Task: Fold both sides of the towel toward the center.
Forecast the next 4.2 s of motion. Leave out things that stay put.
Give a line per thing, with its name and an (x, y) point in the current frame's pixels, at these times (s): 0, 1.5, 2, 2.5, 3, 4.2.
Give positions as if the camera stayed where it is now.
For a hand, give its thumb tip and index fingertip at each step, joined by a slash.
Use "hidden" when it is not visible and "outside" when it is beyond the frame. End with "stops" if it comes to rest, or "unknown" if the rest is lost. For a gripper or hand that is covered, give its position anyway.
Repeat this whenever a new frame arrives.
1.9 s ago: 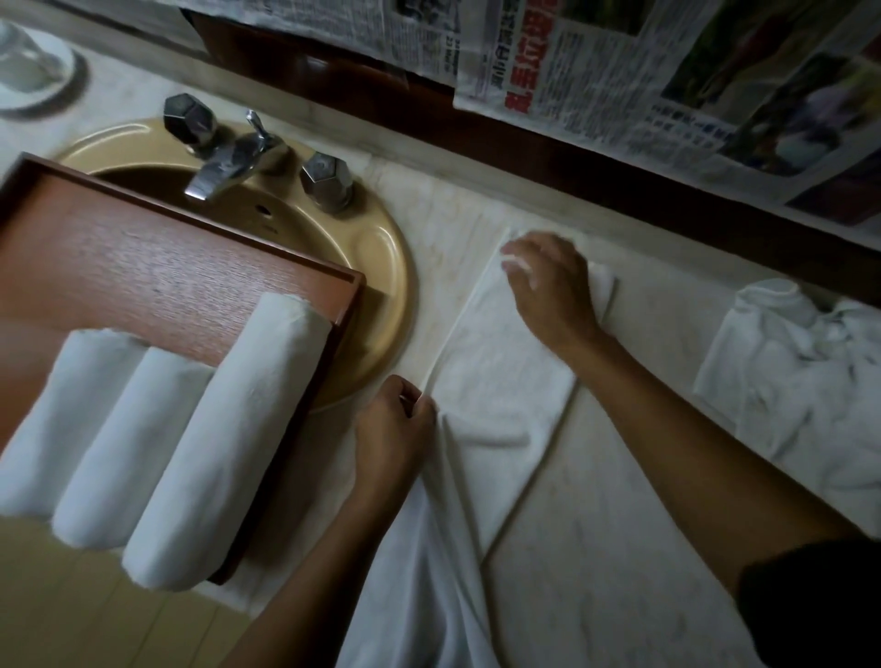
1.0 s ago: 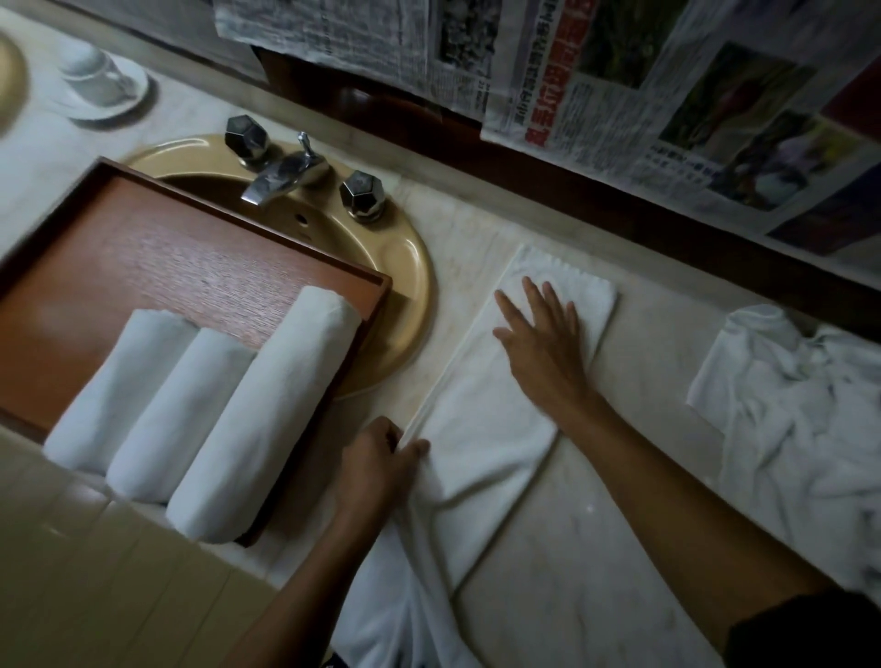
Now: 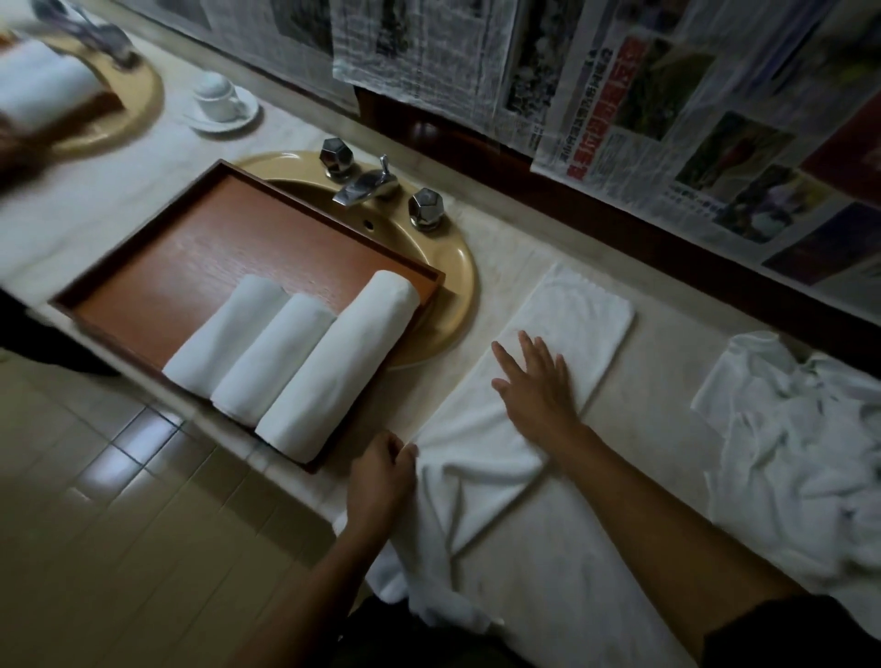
white towel: (482, 434) (460, 465) (484, 445) (495, 467) (497, 467) (535, 426)
left hand: (411, 444)/(404, 460) (295, 583)/(283, 604) (349, 497)/(353, 490) (403, 538)/(381, 538) (397, 502)/(389, 511) (511, 457)/(511, 408)
right hand: (495, 381)/(497, 345) (469, 427)/(463, 387) (465, 552)/(505, 557) (509, 605)/(525, 588) (515, 551)/(522, 565) (538, 311)/(544, 285)

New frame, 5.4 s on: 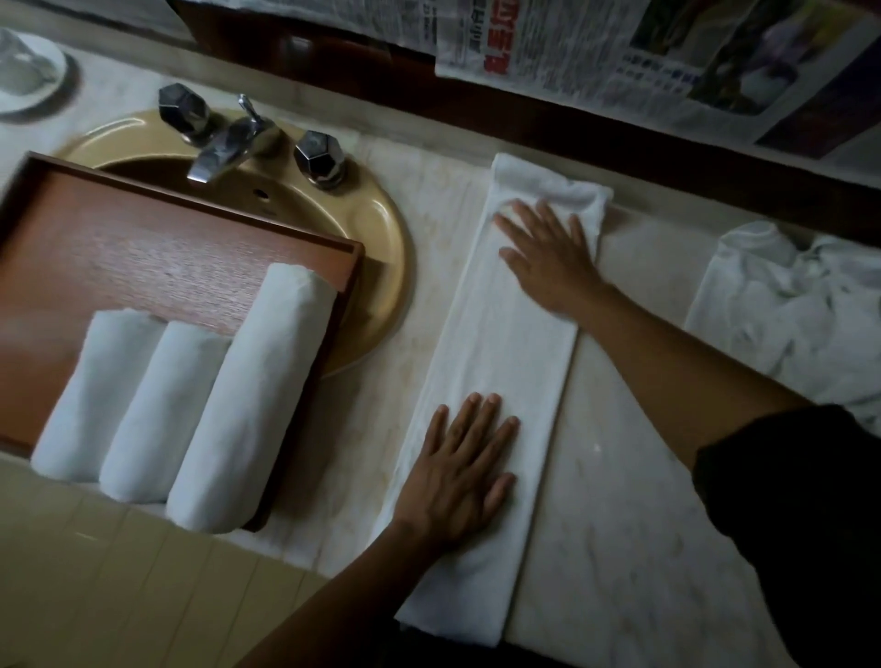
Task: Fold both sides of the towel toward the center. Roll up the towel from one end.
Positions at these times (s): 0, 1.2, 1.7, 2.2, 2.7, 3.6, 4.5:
white towel: (496, 379) (498, 364) (493, 385) (486, 418) (486, 431) (498, 408) (497, 433)
left hand: (505, 471)/(506, 417) (500, 514)/(503, 454) (386, 493)/(369, 477) (388, 538)/(379, 544) (402, 563)/(376, 555) (437, 539)/(449, 472) (381, 591)/(393, 583)
right hand: (506, 248)/(503, 216) (511, 259)/(515, 225) (481, 533)/(527, 496) (484, 590)/(513, 576) (495, 621)/(500, 633) (473, 525)/(495, 477) (487, 632)/(492, 614)

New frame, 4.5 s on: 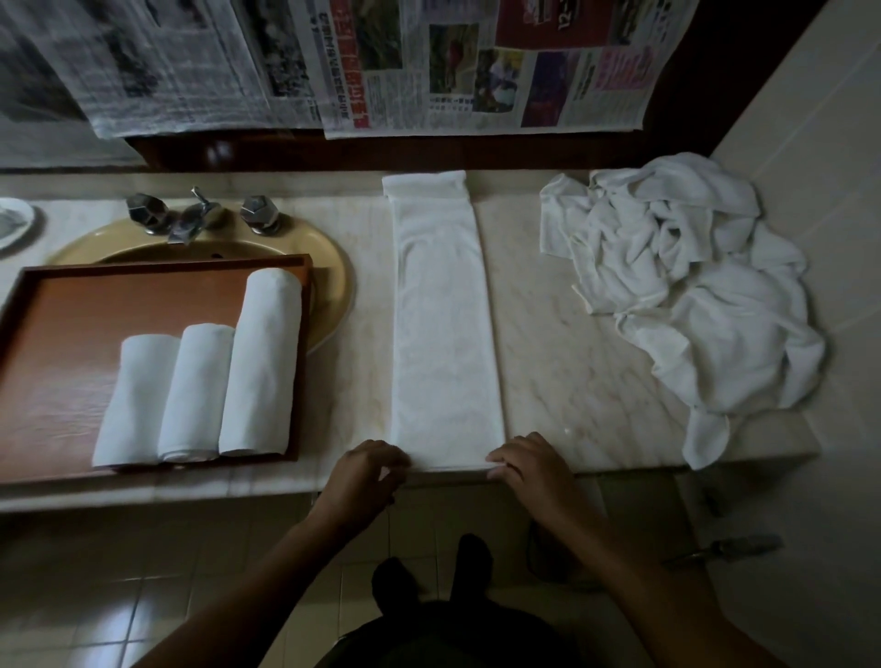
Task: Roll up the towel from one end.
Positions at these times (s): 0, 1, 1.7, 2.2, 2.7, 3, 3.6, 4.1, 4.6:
left hand: (402, 474)/(409, 466) (428, 494)/(440, 467) (407, 462)/(415, 453) (405, 445)/(401, 446) (414, 469)/(428, 454) (399, 466)/(421, 450) (408, 440)/(399, 431) (420, 455)/(416, 444) (413, 433)/(409, 436)
right hand: (488, 469)/(488, 460) (467, 483)/(450, 458) (504, 467)/(472, 448) (495, 457)/(471, 442) (479, 476)/(455, 447) (491, 458)/(463, 440) (482, 436)/(468, 432) (477, 441)/(473, 445) (480, 483)/(458, 458)

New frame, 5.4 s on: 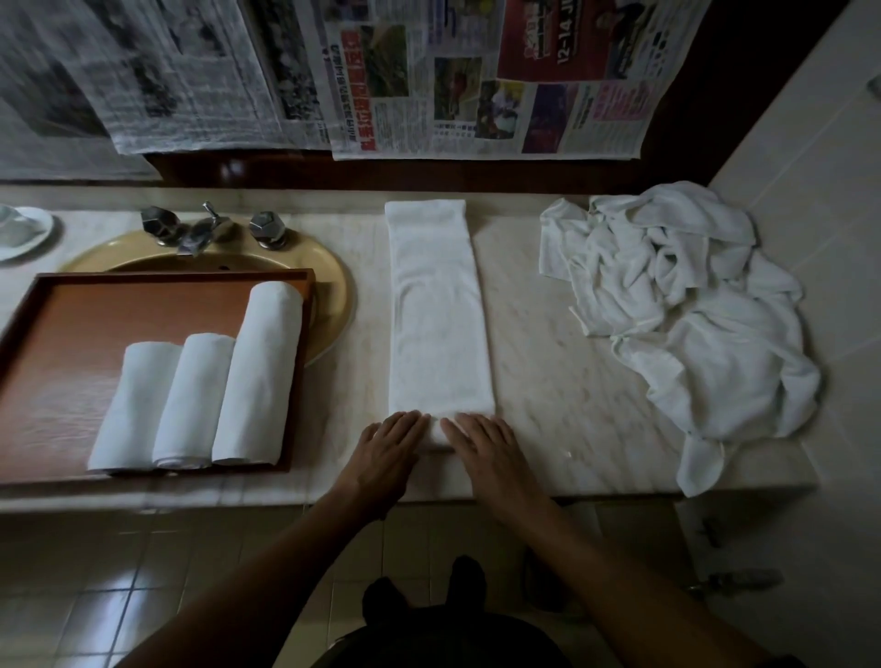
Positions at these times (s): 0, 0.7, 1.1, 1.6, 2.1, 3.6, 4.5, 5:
white towel: (438, 333) (438, 354) (439, 355) (435, 347) (437, 373) (435, 386) (431, 372) (429, 355)
left hand: (415, 455)/(423, 414) (407, 457)/(408, 448) (423, 480)/(427, 443) (415, 461)/(420, 414) (409, 478)/(412, 470) (415, 491)/(405, 465) (428, 479)/(430, 423) (421, 447)/(431, 405)
right hand: (479, 461)/(453, 431) (472, 472)/(463, 447) (479, 502)/(449, 443) (475, 458)/(443, 416) (468, 471)/(466, 453) (466, 491)/(467, 457) (467, 479)/(445, 431) (448, 390)/(440, 370)

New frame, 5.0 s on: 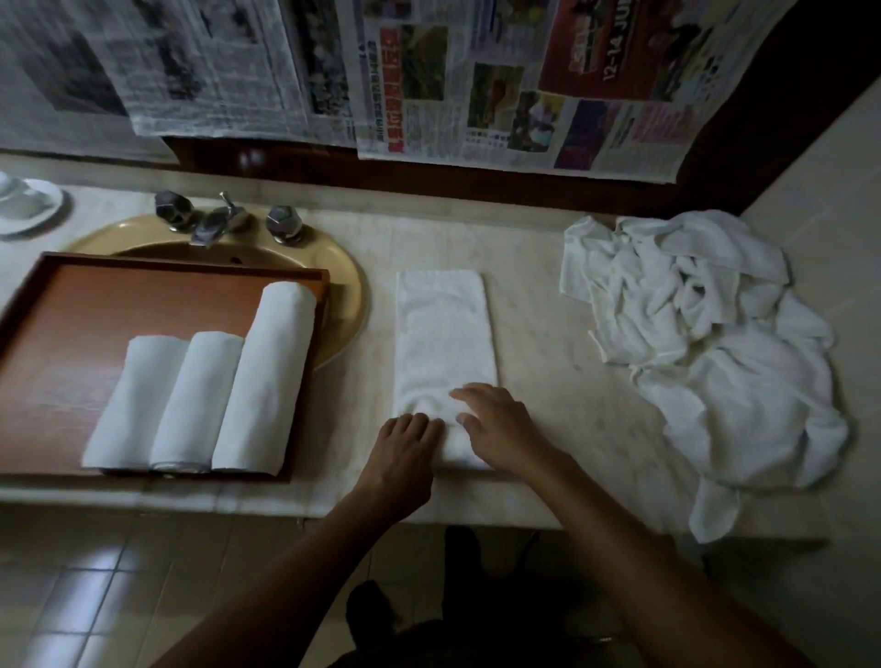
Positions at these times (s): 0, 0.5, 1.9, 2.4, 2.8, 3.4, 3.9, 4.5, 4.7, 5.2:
white towel: (443, 372) (449, 386) (437, 396) (435, 420) (435, 408) (434, 391) (431, 452) (431, 443) (429, 440) (429, 430)
left hand: (428, 468)/(441, 424) (429, 472)/(440, 439) (416, 497)/(420, 440) (410, 501)/(399, 468) (409, 462)/(399, 466) (404, 469)/(411, 419) (397, 537)/(393, 483) (403, 483)/(391, 464) (404, 473)/(391, 465) (408, 504)/(411, 446)
right hand: (461, 411)/(454, 389) (404, 325)/(395, 299) (478, 496)/(463, 458) (470, 492)/(466, 471) (455, 512)/(441, 478) (465, 470)/(439, 419) (450, 546)/(457, 491) (450, 480)/(456, 466) (451, 479)/(450, 454) (460, 506)/(437, 448)

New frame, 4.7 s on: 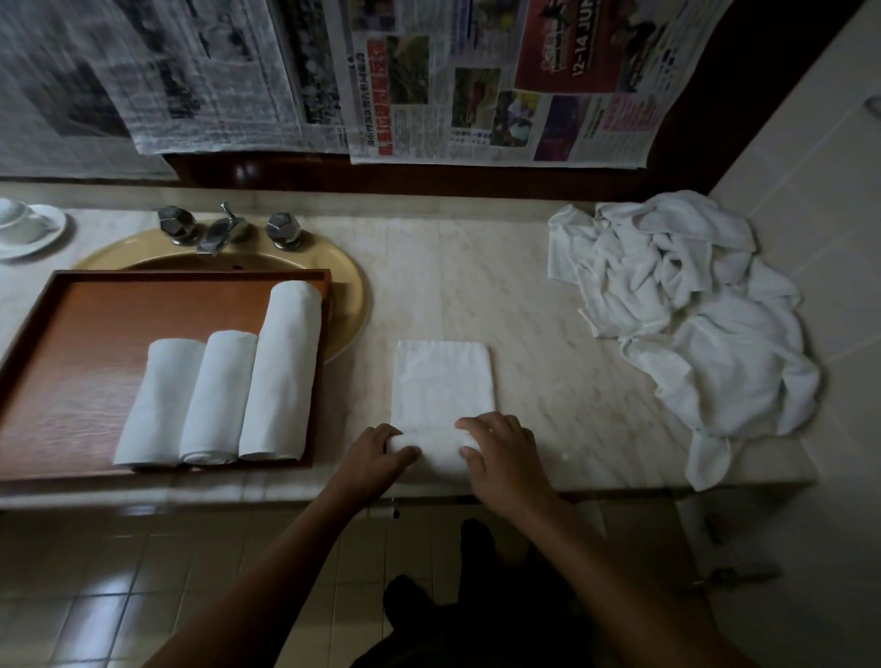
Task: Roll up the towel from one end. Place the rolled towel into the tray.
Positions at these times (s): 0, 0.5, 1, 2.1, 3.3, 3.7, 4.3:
white towel: (440, 416) (439, 407) (440, 419) (435, 425) (414, 416) (421, 405) (322, 400)
left hand: (419, 448)/(405, 443) (425, 477)/(424, 423) (416, 478)/(422, 426) (423, 432)/(409, 423) (397, 408)/(389, 421) (393, 384)/(377, 392) (274, 390)/(268, 395)
right hand: (464, 449)/(460, 427) (473, 476)/(448, 424) (465, 472)/(442, 418) (454, 480)/(446, 426) (450, 435)/(417, 383) (438, 392)/(448, 351) (367, 343)/(357, 350)

